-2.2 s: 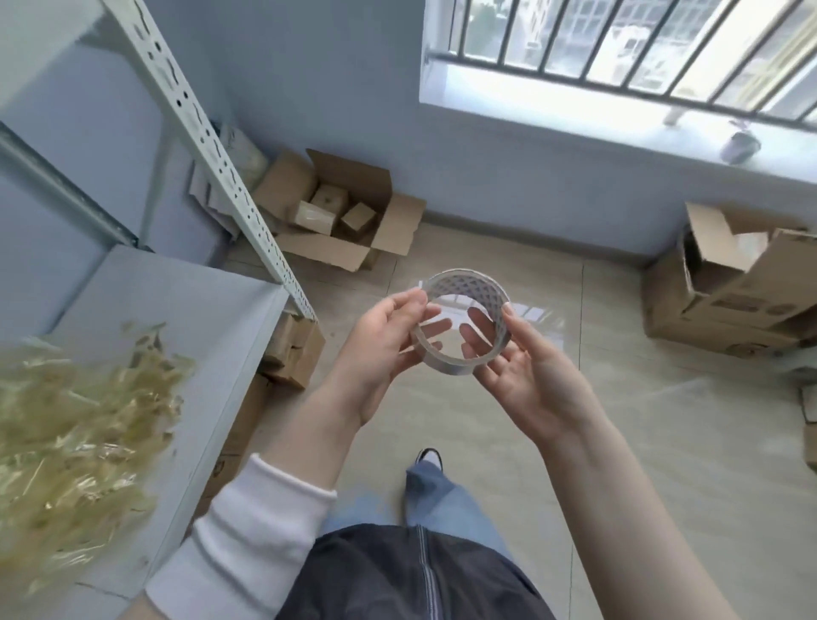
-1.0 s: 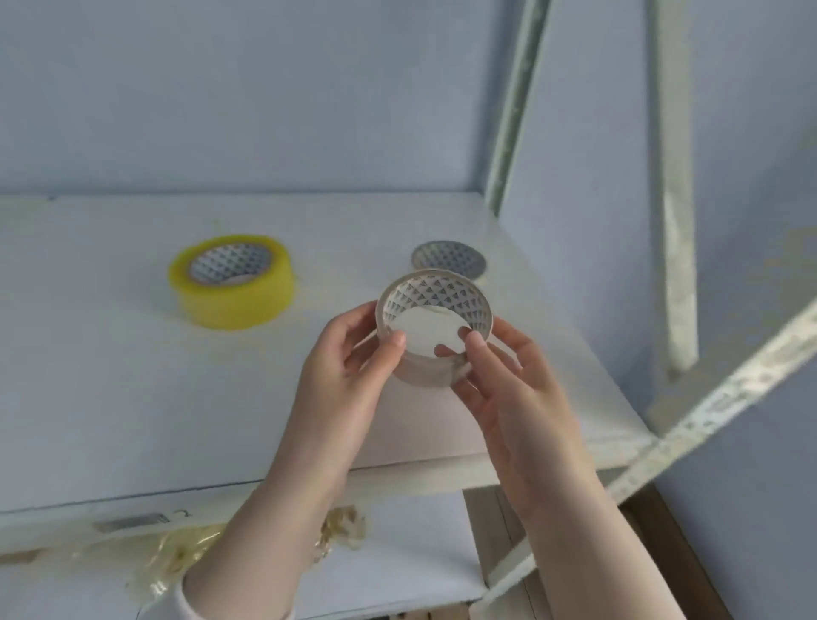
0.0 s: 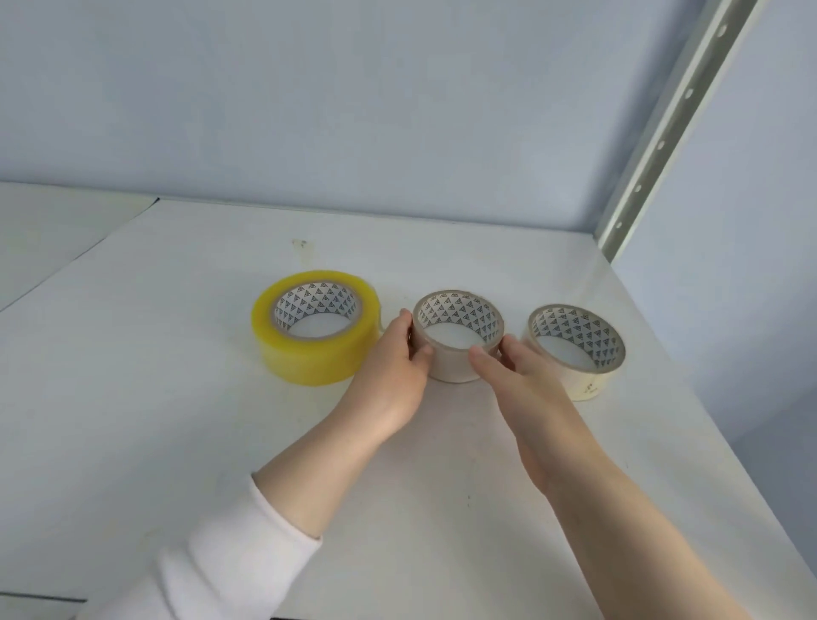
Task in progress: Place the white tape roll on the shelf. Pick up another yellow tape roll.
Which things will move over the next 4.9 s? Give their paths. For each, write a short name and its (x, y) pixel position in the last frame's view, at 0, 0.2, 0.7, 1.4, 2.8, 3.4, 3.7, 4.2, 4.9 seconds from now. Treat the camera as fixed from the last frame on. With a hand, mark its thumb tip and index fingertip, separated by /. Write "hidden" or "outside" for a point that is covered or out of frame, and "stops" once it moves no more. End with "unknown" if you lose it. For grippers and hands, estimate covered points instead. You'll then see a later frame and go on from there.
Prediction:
yellow tape roll: (318, 325) (318, 325) (318, 324) (256, 397) hidden hidden hidden hidden outside
left hand: (434, 341)/(435, 321) (421, 317)/(434, 302) (272, 301)/(292, 324) (164, 412)/(161, 380) unknown
right hand: (466, 345)/(471, 359) (478, 343)/(486, 324) (338, 344)/(346, 343) (311, 416)/(326, 394) unknown

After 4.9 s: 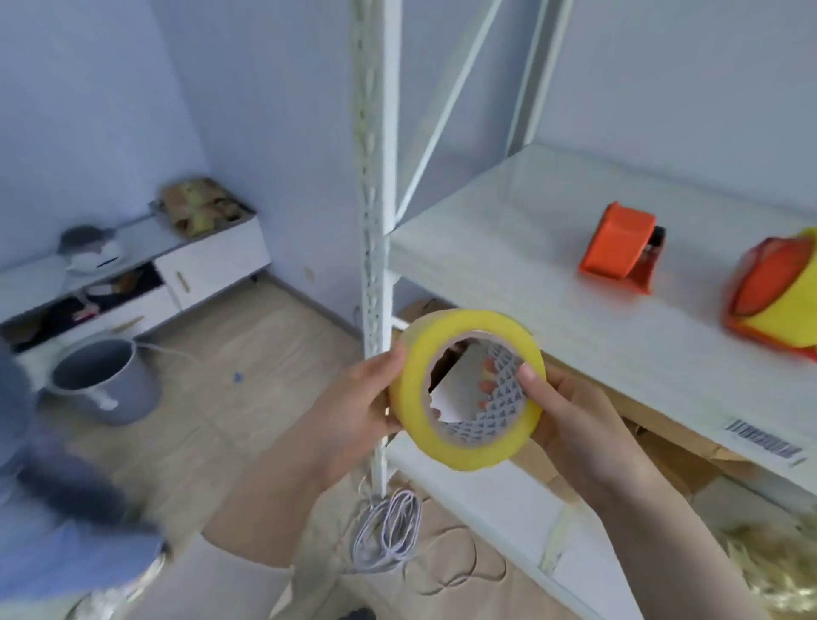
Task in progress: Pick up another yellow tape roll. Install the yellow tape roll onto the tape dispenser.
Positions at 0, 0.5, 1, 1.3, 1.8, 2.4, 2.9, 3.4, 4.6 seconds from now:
yellow tape roll: (467, 389) (577, 231) (668, 243) (738, 257) (707, 226) (661, 204) (627, 206) (624, 213) (623, 246)
orange tape dispenser: (623, 247) (623, 247) (623, 247) (623, 247) (623, 247) (615, 208) (613, 201) (610, 213) (597, 191)
left hand: (407, 337)/(446, 368) (576, 227)/(583, 238) (681, 127)/(647, 220) (718, 147)/(698, 192) (625, 221)/(627, 234) (623, 168)/(643, 190) (641, 174)/(651, 195) (630, 199)/(646, 199) (639, 195)/(653, 215)
right hand: (515, 367)/(484, 368) (686, 237)/(680, 246) outside/(703, 219) outside/(779, 256) (798, 207)/(720, 220) (713, 187)/(649, 199) (661, 199)/(620, 206) (639, 198)/(640, 203) (644, 163)/(646, 162)

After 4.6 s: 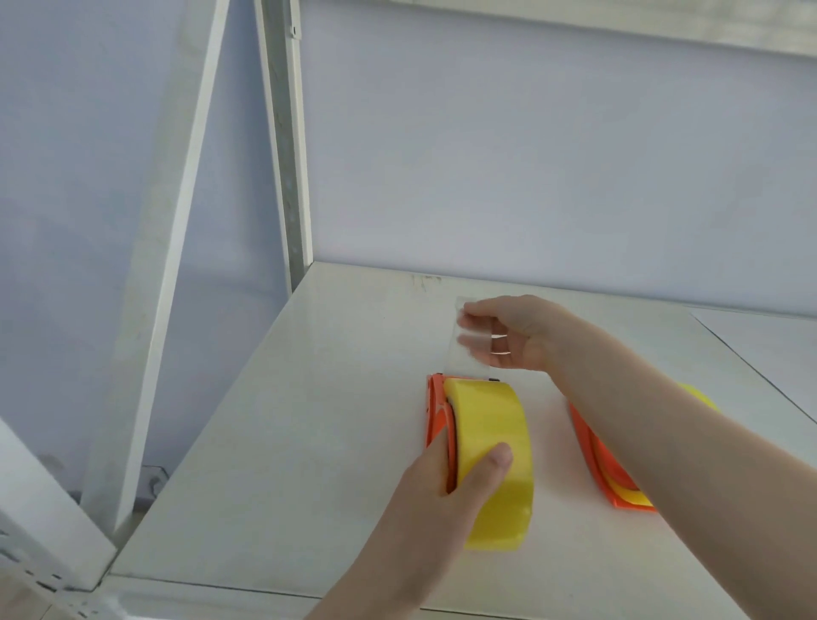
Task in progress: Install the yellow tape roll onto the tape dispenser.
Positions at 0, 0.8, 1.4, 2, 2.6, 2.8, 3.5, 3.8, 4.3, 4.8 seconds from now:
yellow tape roll: (489, 460) (490, 464) (491, 461) (488, 471) (487, 467) (483, 465) (486, 482) stops
orange tape dispenser: (444, 435) (447, 443) (449, 443) (468, 460) (471, 460) (468, 461) (488, 463) stops
left hand: (509, 455)/(511, 422) (511, 431)/(523, 438) (521, 406)/(524, 415) (515, 422)/(518, 444) (514, 424)/(519, 440) (508, 427)/(514, 439) (520, 473)/(518, 460) (516, 473)/(515, 458) (517, 468)/(516, 456) (518, 463)/(516, 457)
right hand: (458, 313)/(460, 314) (490, 252)/(474, 290) (480, 293)/(466, 311) (480, 320)/(474, 325) (488, 325)/(483, 329) (527, 343)/(524, 355) (513, 351)/(513, 353) (493, 347)/(502, 350) (475, 353)/(499, 363) (495, 345)/(493, 343)

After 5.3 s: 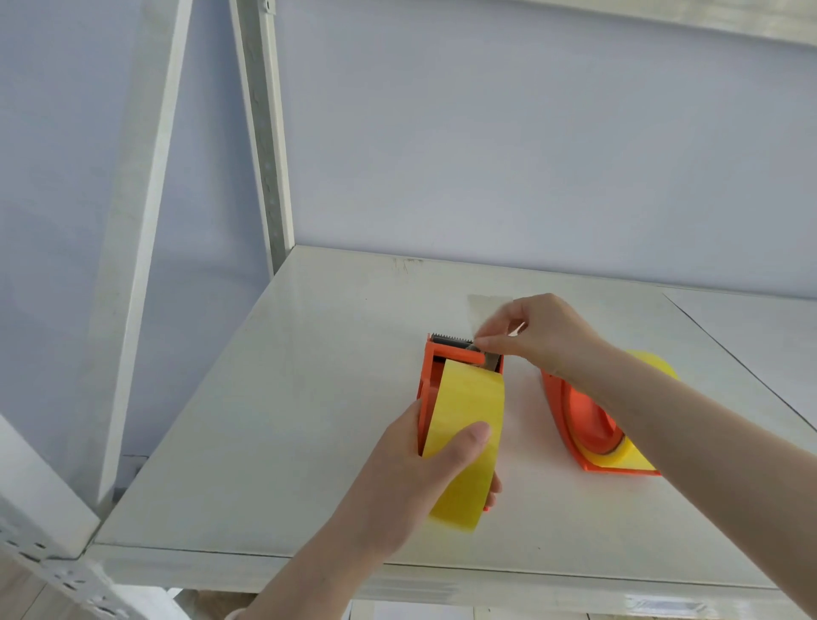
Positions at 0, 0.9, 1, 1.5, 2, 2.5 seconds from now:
yellow tape roll: (463, 442) (455, 400) (454, 379) (452, 320) (445, 221) (464, 334)
orange tape dispenser: (453, 419) (466, 382) (468, 360) (491, 308) (522, 232) (469, 366)
left hand: (495, 415)/(490, 417) (477, 365)/(484, 378) (474, 342)/(482, 369) (485, 249)/(500, 298) (547, 69)/(541, 150) (490, 283)/(494, 302)
right hand: (473, 341)/(478, 340) (506, 310)/(488, 246) (504, 291)/(484, 227) (507, 208)/(498, 203) (506, 247)/(489, 250) (437, 422)/(438, 409)

